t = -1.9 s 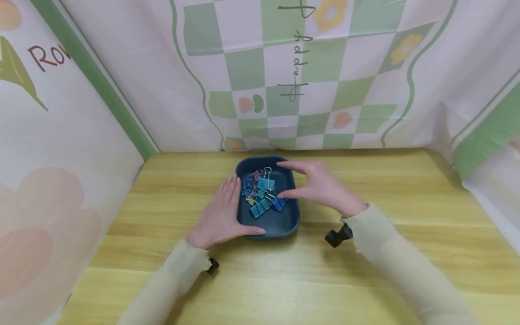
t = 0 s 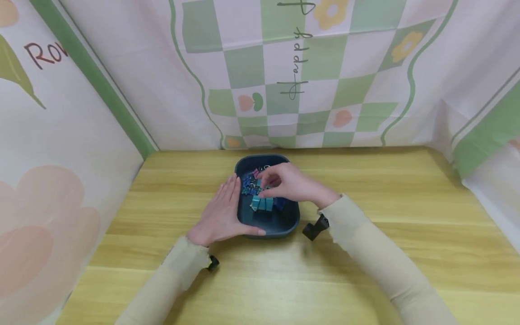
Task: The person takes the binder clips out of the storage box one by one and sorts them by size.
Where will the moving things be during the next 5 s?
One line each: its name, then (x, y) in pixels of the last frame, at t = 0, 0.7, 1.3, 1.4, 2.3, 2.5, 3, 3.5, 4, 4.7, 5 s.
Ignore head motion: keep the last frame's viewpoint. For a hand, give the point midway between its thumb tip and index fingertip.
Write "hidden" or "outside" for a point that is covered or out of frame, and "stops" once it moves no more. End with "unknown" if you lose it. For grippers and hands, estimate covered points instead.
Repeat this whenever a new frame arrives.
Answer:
large teal binder clip: (262, 203) (310, 159) (319, 178) (319, 184) stops
right hand: (272, 193) (319, 144) (330, 161) (328, 168) (324, 169) (323, 154) (304, 152) (284, 182) (282, 193) (284, 197) (290, 194)

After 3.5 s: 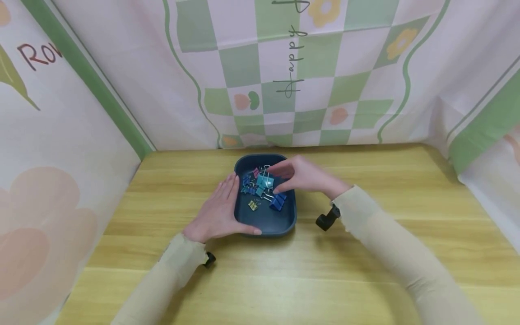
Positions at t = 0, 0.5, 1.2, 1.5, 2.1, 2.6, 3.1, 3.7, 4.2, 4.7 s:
large blue binder clip: (279, 200) (279, 200) (280, 204) (275, 198) (278, 182) (306, 164) (340, 151) (345, 173) (339, 182) (339, 183)
right hand: (281, 181) (280, 191) (281, 196) (287, 192) (296, 173) (315, 154) (350, 137) (352, 158) (349, 169) (348, 157)

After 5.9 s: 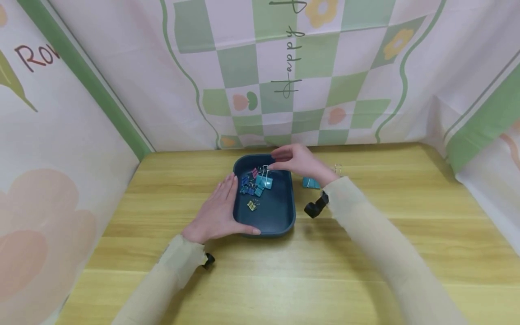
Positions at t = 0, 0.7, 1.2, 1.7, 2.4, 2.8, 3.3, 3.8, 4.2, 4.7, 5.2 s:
large teal binder clip: (264, 182) (264, 182) (265, 181) (266, 178) (276, 172) (293, 159) (321, 153) (350, 149) (370, 150) (371, 167) (366, 180)
right hand: (281, 160) (275, 168) (274, 171) (276, 167) (280, 155) (300, 143) (329, 137) (359, 133) (378, 133) (380, 152) (372, 165)

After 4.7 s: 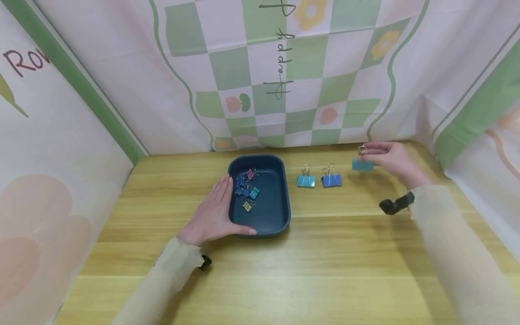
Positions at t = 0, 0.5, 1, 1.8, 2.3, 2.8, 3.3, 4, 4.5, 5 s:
large teal binder clip: (362, 165) (359, 178) stops
right hand: (371, 151) (364, 163) (365, 165) (372, 145) (354, 138) (318, 149) (287, 168) (262, 183) (259, 186) (260, 193)

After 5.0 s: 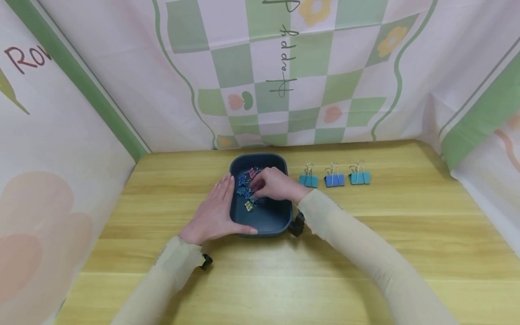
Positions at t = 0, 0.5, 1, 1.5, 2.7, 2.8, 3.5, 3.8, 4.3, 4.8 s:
medium teal binder clip: (255, 195) (255, 196) (254, 192) (261, 184) (307, 170) (311, 169) (314, 195) (313, 203) stops
right hand: (262, 192) (264, 196) (262, 187) (272, 180) (320, 167) (323, 167) (327, 192) (325, 199) (323, 199) (322, 174)

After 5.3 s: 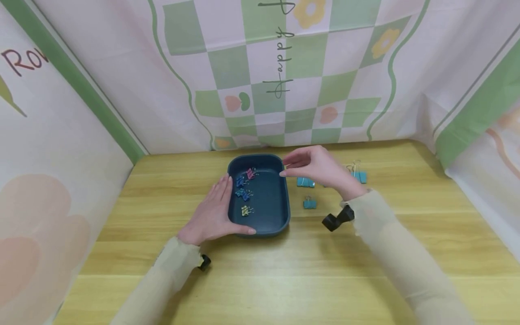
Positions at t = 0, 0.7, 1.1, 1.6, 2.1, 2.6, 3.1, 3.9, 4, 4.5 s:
medium blue binder clip: (240, 181) (240, 181) (240, 181) (240, 181) (240, 182) (246, 179) (254, 171) (279, 162) (284, 161) (307, 163)
right hand: (293, 167) (261, 171) (254, 169) (252, 174) (255, 178) (258, 172) (263, 163) (290, 156) (295, 155) (320, 157)

